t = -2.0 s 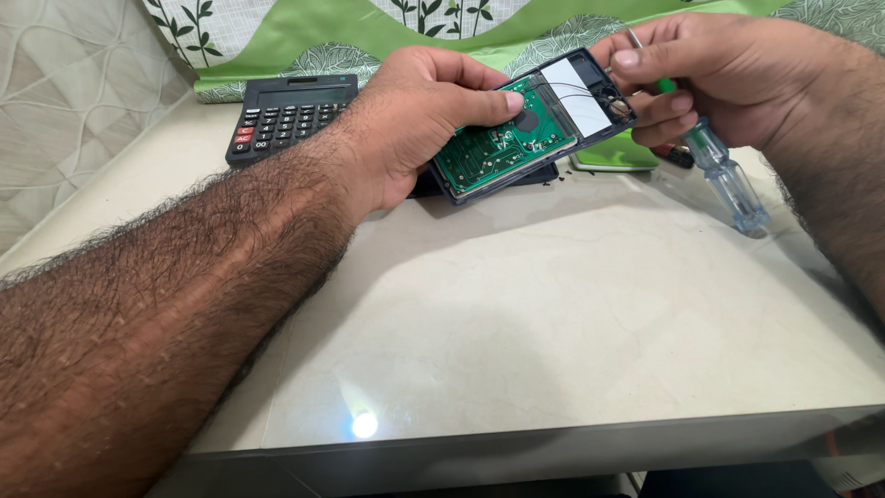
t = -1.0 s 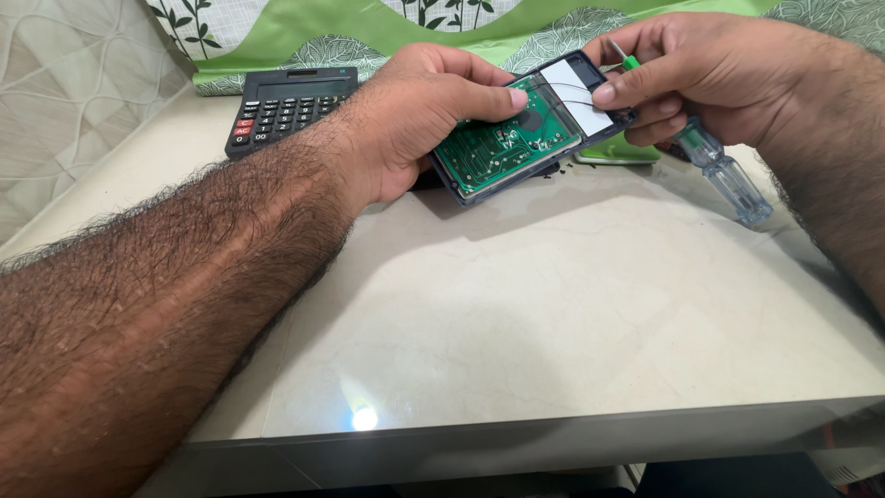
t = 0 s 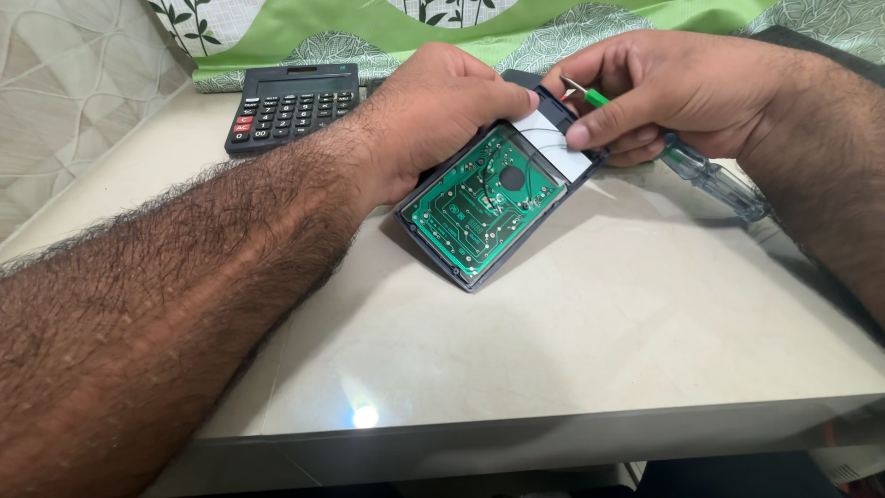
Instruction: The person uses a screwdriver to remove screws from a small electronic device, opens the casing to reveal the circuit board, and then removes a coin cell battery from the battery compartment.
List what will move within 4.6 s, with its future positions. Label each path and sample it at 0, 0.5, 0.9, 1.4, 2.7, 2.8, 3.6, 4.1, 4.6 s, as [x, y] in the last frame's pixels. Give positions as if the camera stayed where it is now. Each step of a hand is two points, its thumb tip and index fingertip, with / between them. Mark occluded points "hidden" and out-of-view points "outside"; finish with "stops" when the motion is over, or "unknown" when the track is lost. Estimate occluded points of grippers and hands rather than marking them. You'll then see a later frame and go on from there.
opened calculator with green circuit board: [503, 188] [506, 144] [510, 144] [509, 145] [492, 147] [492, 157] [486, 225] stops
green screwdriver with clear blue handle: [676, 155] [687, 146] [684, 142] [680, 140] [691, 142] [694, 141] [698, 136] [695, 130] [689, 130]
small coin cell battery: hidden [567, 71] [572, 67] [576, 72] [573, 83] [578, 100] [583, 231] [592, 234] [591, 237]
left hand: [528, 105]/[522, 130] [496, 60]/[494, 82] [501, 63]/[500, 81] [505, 71]/[499, 79] [497, 74]/[500, 90] [504, 88]/[507, 99] [534, 181]/[527, 170] [543, 181]/[528, 178] [537, 196]/[526, 185]
right hand: [580, 141]/[551, 129] [595, 100]/[582, 111] [586, 95]/[579, 98] [583, 97]/[579, 98] [591, 65]/[586, 116] [602, 32]/[580, 94] [587, 65]/[594, 79] [589, 68]/[587, 80] [588, 66]/[584, 77]

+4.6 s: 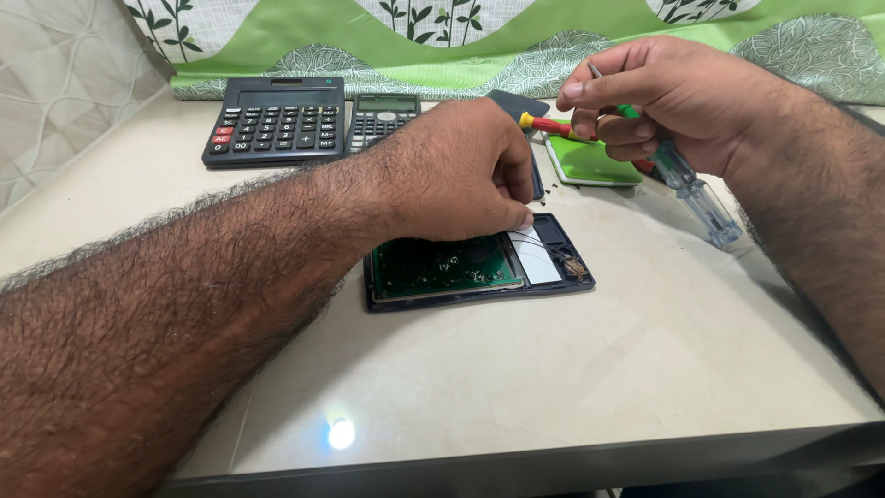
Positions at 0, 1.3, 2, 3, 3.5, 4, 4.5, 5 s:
opened calculator with green circuit board: [477, 263] [478, 271] [478, 271] [478, 271] [478, 271] [471, 285] stops
green screwdriver with clear blue handle: [669, 162] [659, 156] [715, 152] [701, 154] [653, 106] [649, 55] [673, 25] [679, 24]
left hand: [521, 223]/[511, 211] [493, 174]/[481, 170] [558, 212]/[528, 194] [558, 314]/[557, 197] [554, 314]/[547, 205] [555, 320]/[540, 221] stops
right hand: [573, 94]/[569, 104] [585, 84]/[549, 93] [641, 110]/[640, 92] [636, 127]/[638, 108] [654, 41]/[643, 38] [632, 30]/[619, 8] [638, 17]/[606, 42] [636, 17]/[598, 53]

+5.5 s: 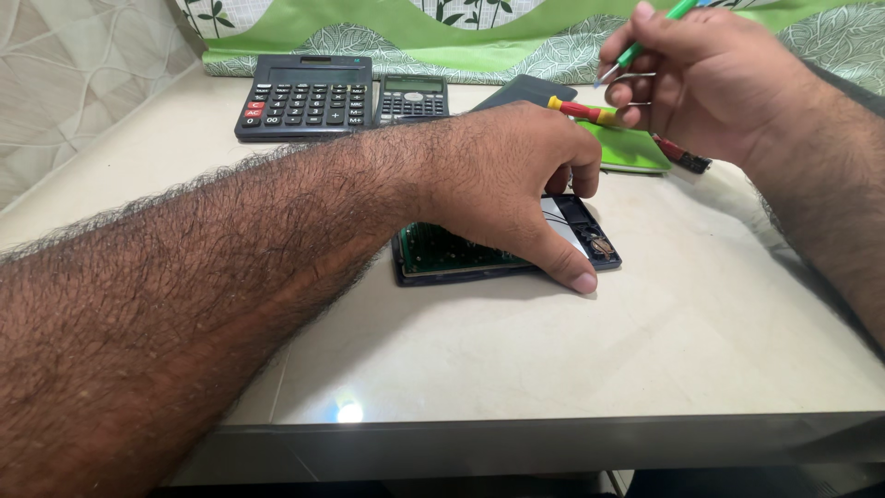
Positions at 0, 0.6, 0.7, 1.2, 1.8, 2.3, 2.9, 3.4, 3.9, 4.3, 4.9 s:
green screwdriver with clear blue handle: [686, 7] [653, 19] [657, 19] [657, 17] [649, 25] [656, 28] [672, 24] [677, 61] [663, 85] [659, 95] [665, 89]
left hand: [586, 292]/[568, 197] [588, 292]/[570, 199] [587, 292]/[572, 199] [585, 289]/[570, 199] [592, 288]/[570, 200] [585, 289]/[563, 197] [582, 287]/[542, 221] [579, 290]/[556, 185] [580, 288]/[553, 143] [584, 296]/[564, 140] [585, 284]/[563, 143]
right hand: [640, 9]/[613, 56] [627, 44]/[606, 103] [624, 47]/[603, 105] [620, 58]/[601, 104] [617, 67]/[599, 115] [629, 95]/[611, 126] [629, 126]/[607, 136] [640, 165]/[617, 155] [619, 187]/[606, 185] [614, 207]/[605, 198] [622, 206]/[615, 194]

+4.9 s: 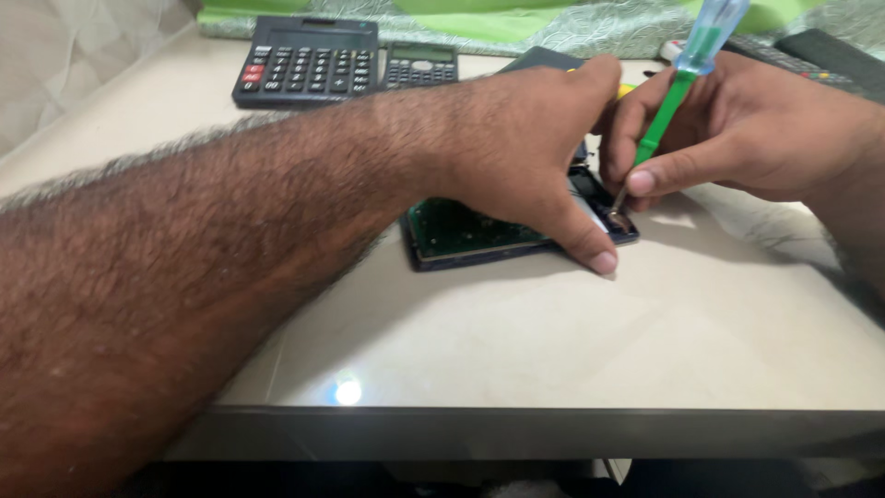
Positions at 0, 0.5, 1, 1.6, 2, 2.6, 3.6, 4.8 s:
green screwdriver with clear blue handle: [694, 64] [692, 73] [686, 73] [667, 72] [652, 77] [643, 83] [640, 80] [652, 76]
left hand: [601, 268]/[583, 119] [597, 277]/[577, 127] [601, 279]/[582, 125] [604, 275]/[582, 122] [605, 269]/[573, 105] [607, 272]/[579, 100] [605, 269]/[578, 101] [604, 268]/[578, 110]
right hand: [640, 188]/[633, 175] [633, 198]/[627, 183] [629, 198]/[625, 185] [625, 154]/[621, 180] [625, 168]/[618, 180] [623, 171]/[628, 183] [624, 161]/[627, 179] [628, 163]/[628, 179]

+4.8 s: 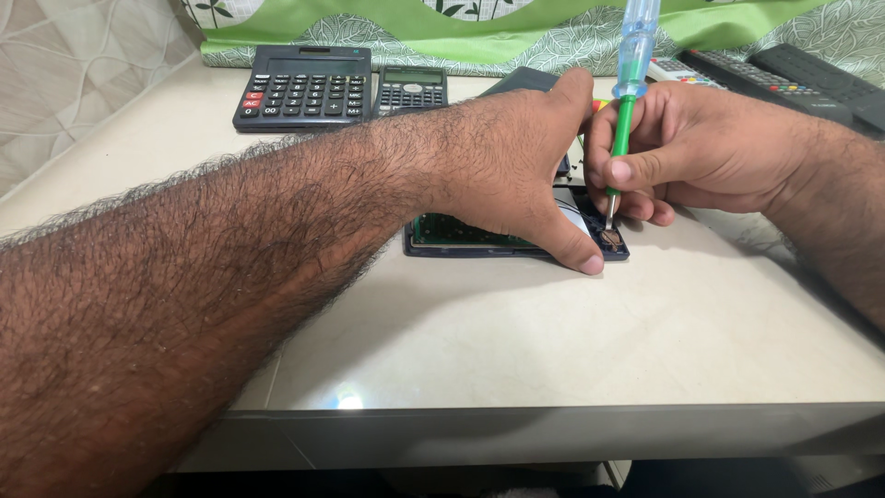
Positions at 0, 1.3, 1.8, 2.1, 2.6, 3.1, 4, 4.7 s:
green screwdriver with clear blue handle: [629, 89] [628, 89] [626, 89] [624, 89] [626, 86] [633, 86] [630, 89] [642, 76]
left hand: [587, 272]/[560, 122] [587, 272]/[562, 130] [589, 274]/[565, 132] [590, 276]/[566, 131] [590, 274]/[566, 130] [587, 272]/[562, 138] [590, 276]/[572, 141] [584, 267]/[557, 154]
right hand: [609, 171]/[611, 186] [610, 177]/[614, 186] [611, 173]/[611, 187] [612, 171]/[609, 186] [614, 167]/[607, 186] [611, 173]/[612, 187] [610, 172]/[610, 186] [622, 153]/[620, 175]

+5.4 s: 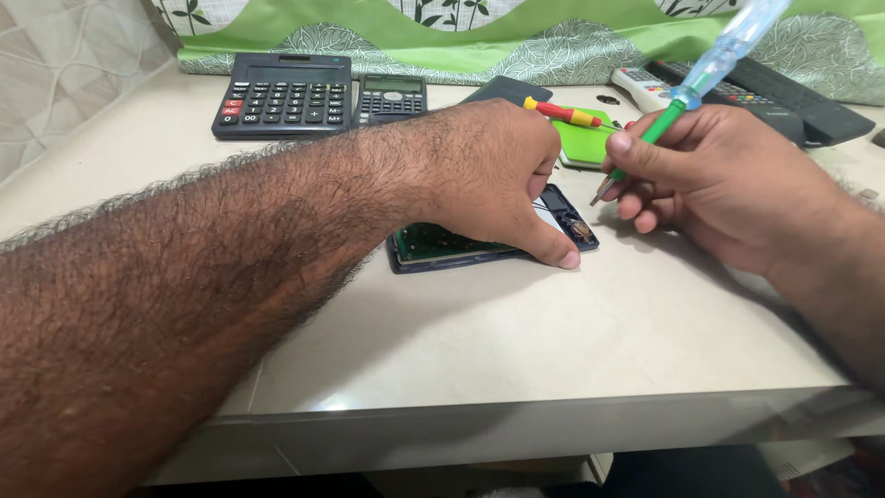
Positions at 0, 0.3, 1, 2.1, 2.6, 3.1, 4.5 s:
green screwdriver with clear blue handle: [689, 94] [680, 101] [677, 108] [656, 112] [676, 150] [695, 144] [669, 112]
small coin cell battery: [579, 228] [579, 228] [579, 228] [579, 228] [585, 231] [592, 228] [598, 180]
left hand: [561, 272]/[507, 207] [562, 273]/[505, 209] [560, 273]/[503, 213] [567, 272]/[518, 192] [566, 273]/[529, 152] [564, 274]/[528, 153] [568, 270]/[527, 160]
right hand: [624, 141]/[613, 162] [609, 162]/[602, 176] [610, 171]/[598, 183] [605, 174]/[579, 172] [601, 232]/[591, 222] [591, 227]/[579, 221] [610, 168]/[597, 165]

